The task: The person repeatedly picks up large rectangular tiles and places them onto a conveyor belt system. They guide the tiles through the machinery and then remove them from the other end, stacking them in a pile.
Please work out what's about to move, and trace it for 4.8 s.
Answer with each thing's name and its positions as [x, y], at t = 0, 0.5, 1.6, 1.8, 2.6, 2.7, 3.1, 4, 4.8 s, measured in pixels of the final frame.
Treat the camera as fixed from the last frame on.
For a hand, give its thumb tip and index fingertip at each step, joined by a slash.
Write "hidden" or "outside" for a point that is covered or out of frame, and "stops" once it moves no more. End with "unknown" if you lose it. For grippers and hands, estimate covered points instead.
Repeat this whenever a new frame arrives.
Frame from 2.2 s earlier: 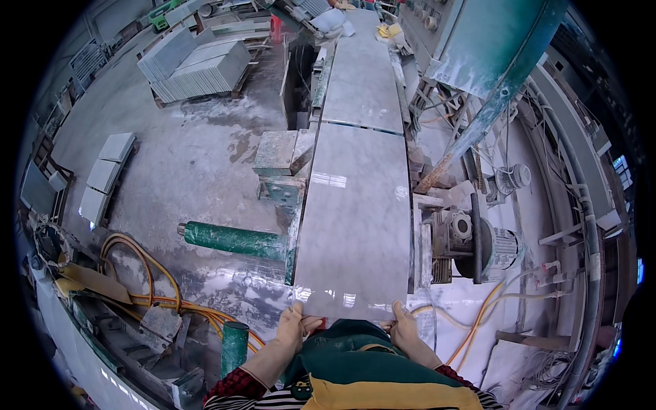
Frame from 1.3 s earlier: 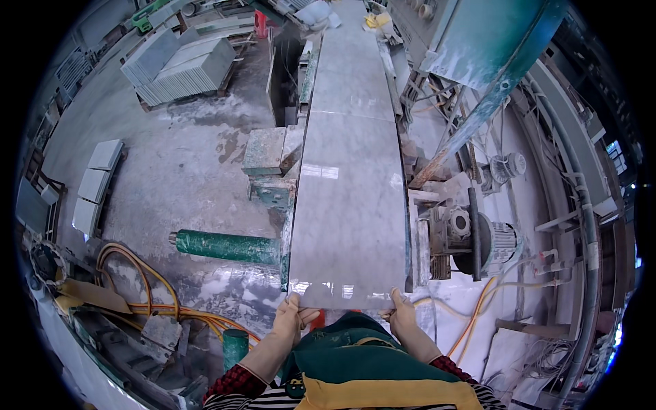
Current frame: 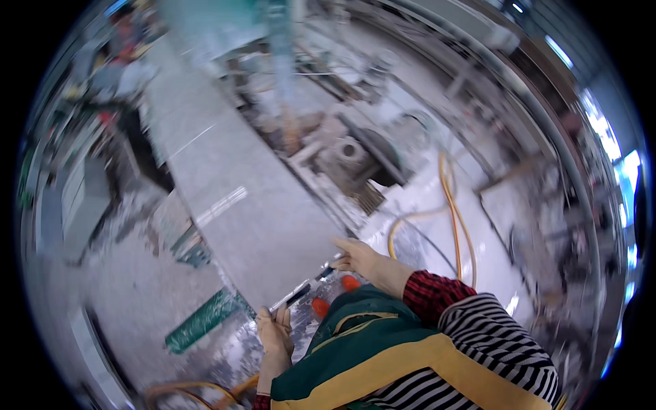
large grey marble tile: [251, 210] [233, 198] stops
left hand: [262, 307]/[268, 305] [284, 331]/[281, 330] [362, 304]/[348, 304] [363, 322]/[349, 321] outside outside outside outside outside
right hand: [334, 247]/[332, 247] [429, 274]/[427, 281] [428, 267]/[426, 274] [419, 252]/[419, 256] [332, 347]/[334, 345] [325, 367]/[326, 364] outside outside outside

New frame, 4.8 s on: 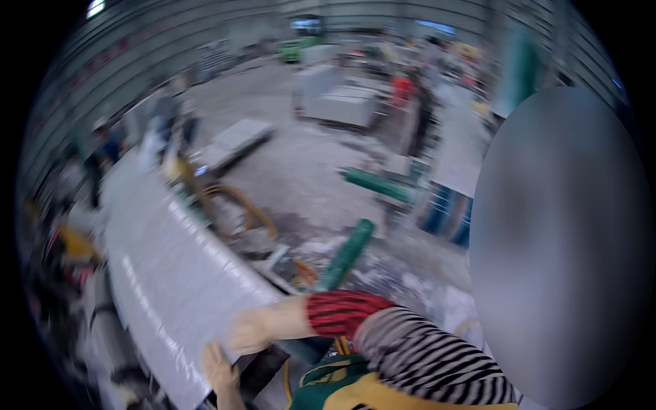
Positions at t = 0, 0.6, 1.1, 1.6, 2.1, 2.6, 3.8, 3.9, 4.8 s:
left hand: [232, 368]/[211, 347] [237, 370]/[218, 349] [238, 372]/[222, 351] [241, 371]/[224, 351] [240, 372]/[225, 352] [240, 372]/[227, 354] [240, 373]/[229, 357] [240, 373]/[229, 357] [248, 372]/[233, 356]
right hand: [239, 349]/[241, 345] [223, 361]/[228, 354] [289, 365]/[289, 360] [289, 363]/[295, 358] [284, 363]/[278, 363] [293, 363]/[281, 366] [292, 365]/[283, 365] [292, 364]/[284, 364] [298, 362]/[287, 362]

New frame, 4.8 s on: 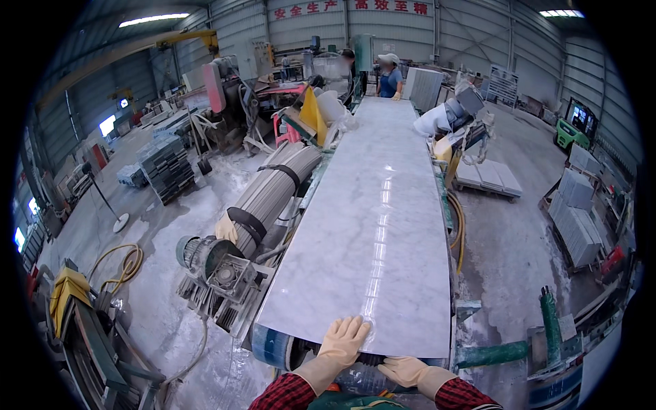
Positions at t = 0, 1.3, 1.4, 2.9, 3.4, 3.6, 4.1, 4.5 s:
large grey marble tile: [361, 302] [376, 291] [377, 289] [380, 296] [393, 293] [388, 295] [351, 313] [356, 337]
left hand: [359, 344]/[369, 325] [333, 328]/[357, 300] [330, 327]/[355, 298] [289, 351]/[294, 338] [289, 353]/[294, 342] [290, 356]/[293, 335] [274, 334]/[288, 334] [272, 364]/[284, 373]
right hand: [389, 376]/[382, 367] [368, 364]/[364, 362] [366, 363]/[362, 362] [429, 327]/[420, 328] [435, 325]/[430, 324] [434, 327]/[431, 325] [400, 352]/[397, 348] [382, 379]/[378, 374]

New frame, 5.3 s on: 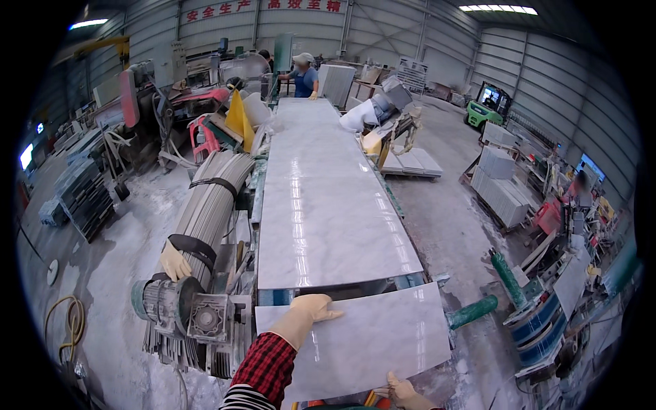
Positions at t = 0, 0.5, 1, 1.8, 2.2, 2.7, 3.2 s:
large grey marble tile: [354, 343] [368, 338] [470, 307] [519, 349] [515, 350] [527, 340] [540, 328]
left hand: [340, 313]/[326, 305] [341, 326]/[320, 317] [451, 299]/[437, 300] [509, 327]/[493, 330] [504, 326]/[486, 331] [511, 319]/[498, 318] [527, 310]/[522, 319]
right hand: [388, 371]/[380, 381] [388, 376]/[380, 381] [476, 339]/[468, 343] [536, 358]/[530, 359] [503, 397]/[491, 397] [523, 379]/[512, 381] [532, 366]/[524, 371]

